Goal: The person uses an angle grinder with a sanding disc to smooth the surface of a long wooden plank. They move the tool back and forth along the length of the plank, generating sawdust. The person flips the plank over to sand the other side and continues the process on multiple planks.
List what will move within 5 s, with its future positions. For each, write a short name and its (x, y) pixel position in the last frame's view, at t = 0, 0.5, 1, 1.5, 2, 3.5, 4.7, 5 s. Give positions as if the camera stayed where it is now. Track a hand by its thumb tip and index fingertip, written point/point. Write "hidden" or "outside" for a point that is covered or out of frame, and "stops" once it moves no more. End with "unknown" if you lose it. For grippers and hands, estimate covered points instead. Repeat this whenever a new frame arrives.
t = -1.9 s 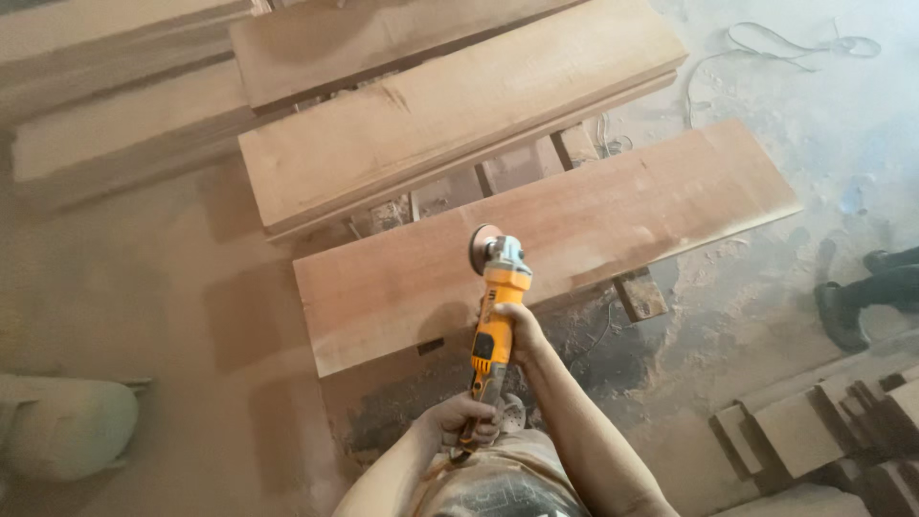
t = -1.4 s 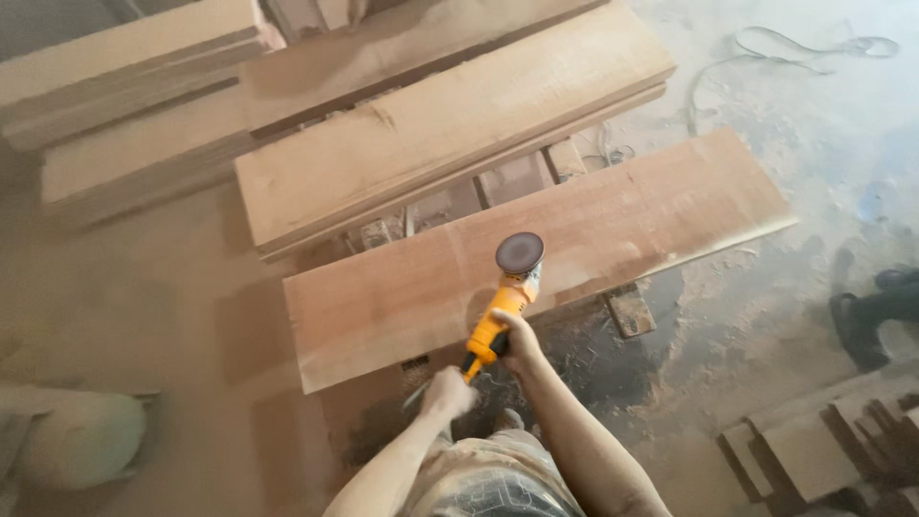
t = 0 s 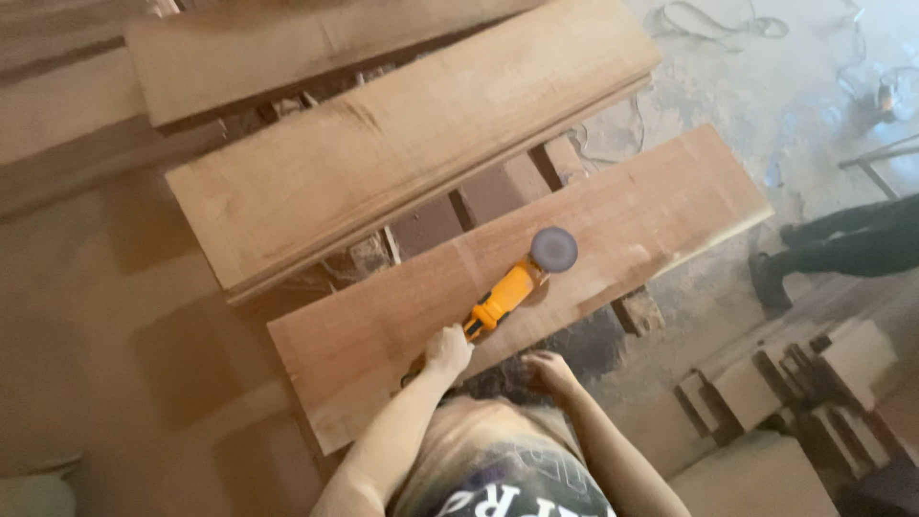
left hand: (473, 342)/(459, 334) (485, 336)/(471, 327) (478, 340)/(465, 327) (476, 345)/(466, 333) (484, 346)/(467, 336) (469, 318)/(453, 319) (450, 302)/(438, 303) (449, 305)/(437, 305)
right hand: (526, 359)/(524, 357) (504, 331)/(499, 330) (497, 329)/(494, 330) (501, 334)/(498, 334) stops

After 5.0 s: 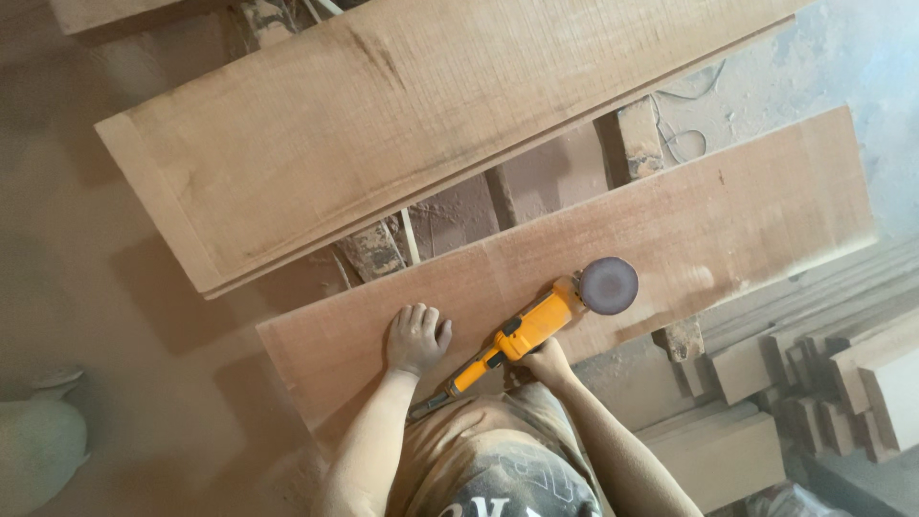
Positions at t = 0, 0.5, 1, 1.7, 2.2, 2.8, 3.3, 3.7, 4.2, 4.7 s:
yellow angle grinder with sanding disc: (541, 320) (541, 320) (541, 320) (544, 321) (479, 331) (428, 325) (417, 329) (444, 322) (480, 309) (443, 297)
left hand: (446, 321)/(432, 321) (440, 336)/(424, 338) (461, 335)/(443, 331) (484, 365)/(474, 342) (437, 379)/(418, 365) (414, 396)/(402, 397) (390, 391)/(368, 397) (419, 379)/(395, 373) (428, 365)/(421, 348) (413, 363)/(399, 348)
right hand: (509, 350)/(507, 346) (503, 361)/(503, 352) (565, 367)/(577, 354) (572, 350)/(601, 298) (583, 387)/(618, 357) (493, 401)/(503, 374) (516, 389)/(525, 362) (519, 395)/(526, 367) (505, 387)/(528, 346) (490, 359)/(503, 323)

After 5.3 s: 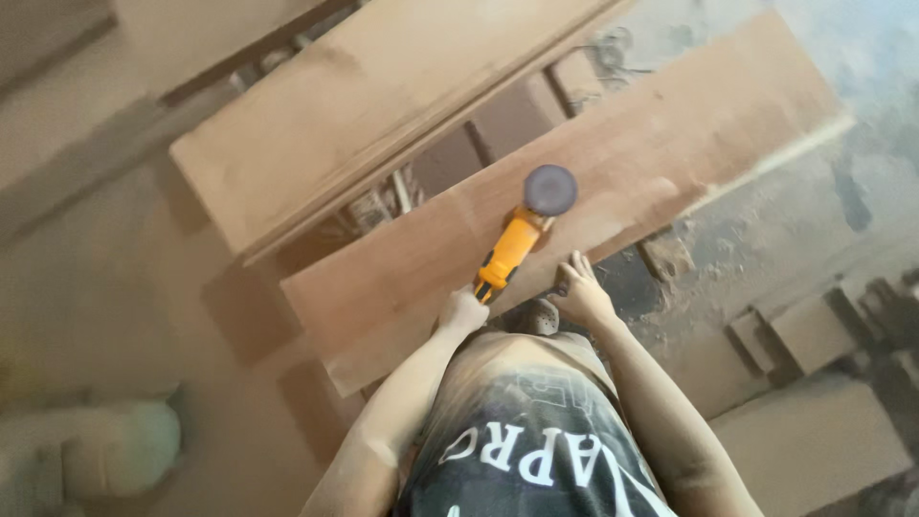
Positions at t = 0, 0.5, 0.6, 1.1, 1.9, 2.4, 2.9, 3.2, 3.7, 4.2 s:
yellow angle grinder with sanding disc: (513, 246) (514, 236) (513, 236) (499, 234) (492, 243) (526, 216) (662, 139) (664, 133) (634, 102) (601, 107)
left hand: (482, 302)/(477, 294) (482, 296)/(476, 290) (481, 296)/(476, 288) (477, 297)/(472, 288) (481, 310)/(467, 302) (528, 304)/(516, 312) (668, 259)/(660, 249) (680, 260)/(672, 253) (638, 212)/(600, 186) (631, 205)/(606, 197)
right hand: (550, 301)/(561, 263) (553, 293)/(563, 255) (551, 293)/(561, 253) (547, 285)/(554, 248) (553, 285)/(558, 259) (537, 228)/(524, 240) (673, 160)/(625, 155) (686, 157)/(631, 148) (627, 139)/(610, 120) (593, 148)/(583, 144)

